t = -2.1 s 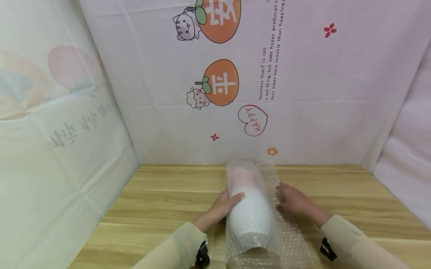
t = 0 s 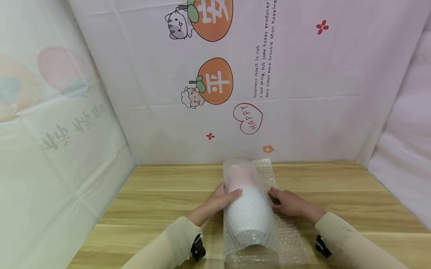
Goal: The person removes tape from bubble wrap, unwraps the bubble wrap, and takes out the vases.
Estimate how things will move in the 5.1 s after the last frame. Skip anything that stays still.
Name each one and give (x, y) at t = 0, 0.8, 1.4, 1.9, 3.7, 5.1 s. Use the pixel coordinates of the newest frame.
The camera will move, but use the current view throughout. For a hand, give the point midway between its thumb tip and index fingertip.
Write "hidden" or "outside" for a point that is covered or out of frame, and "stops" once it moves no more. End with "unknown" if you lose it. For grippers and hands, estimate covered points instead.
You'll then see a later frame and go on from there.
left hand: (237, 185) (261, 179) (280, 198) (287, 208) (274, 195) (245, 183)

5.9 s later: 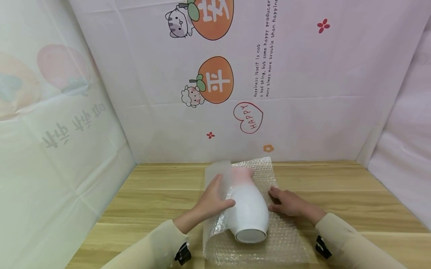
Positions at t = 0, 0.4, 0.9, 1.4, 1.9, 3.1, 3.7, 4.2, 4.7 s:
bubble wrap sheet: (244, 214) (242, 215) (240, 214) (236, 215) (233, 215) (226, 215) stops
left hand: (232, 187) (223, 186) (215, 185) (206, 183) (199, 182) (179, 189) (175, 195) (177, 197) (179, 201)

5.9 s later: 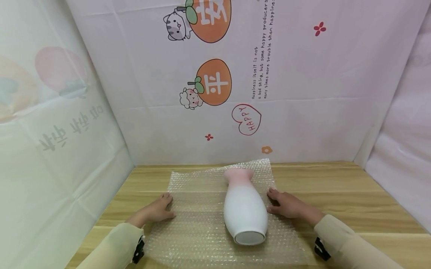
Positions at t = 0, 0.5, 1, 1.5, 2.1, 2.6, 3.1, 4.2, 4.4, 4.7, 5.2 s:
left hand: (178, 205) (178, 205) (183, 191) (201, 182) (223, 177) (231, 183) (238, 183) (245, 179) stops

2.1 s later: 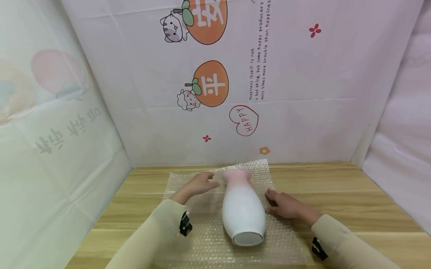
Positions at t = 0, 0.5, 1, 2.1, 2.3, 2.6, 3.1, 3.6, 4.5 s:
left hand: (222, 178) (229, 184) (236, 184) (243, 180) (244, 179) (246, 181) stops

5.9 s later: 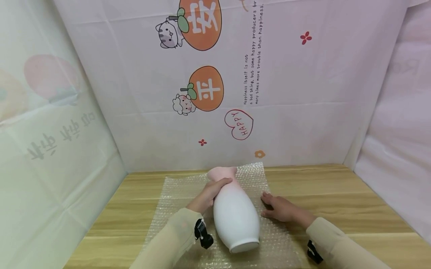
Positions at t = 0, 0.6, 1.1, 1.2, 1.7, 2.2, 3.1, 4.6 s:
pink and white vase: (235, 210) (222, 201) (214, 195) (212, 193) (201, 189) (188, 182) (164, 177) (128, 180)
left hand: (234, 182) (220, 172) (207, 167) (205, 166) (194, 162) (182, 158) (163, 156) (123, 159)

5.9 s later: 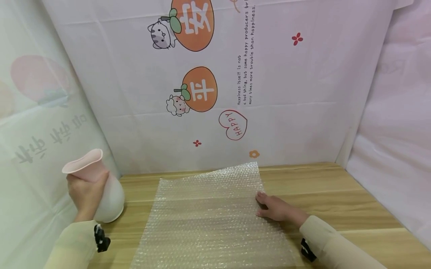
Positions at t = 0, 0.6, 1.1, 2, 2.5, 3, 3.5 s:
left hand: (95, 169) (90, 173) (88, 173) (90, 174) (92, 174) (89, 175) (88, 176)

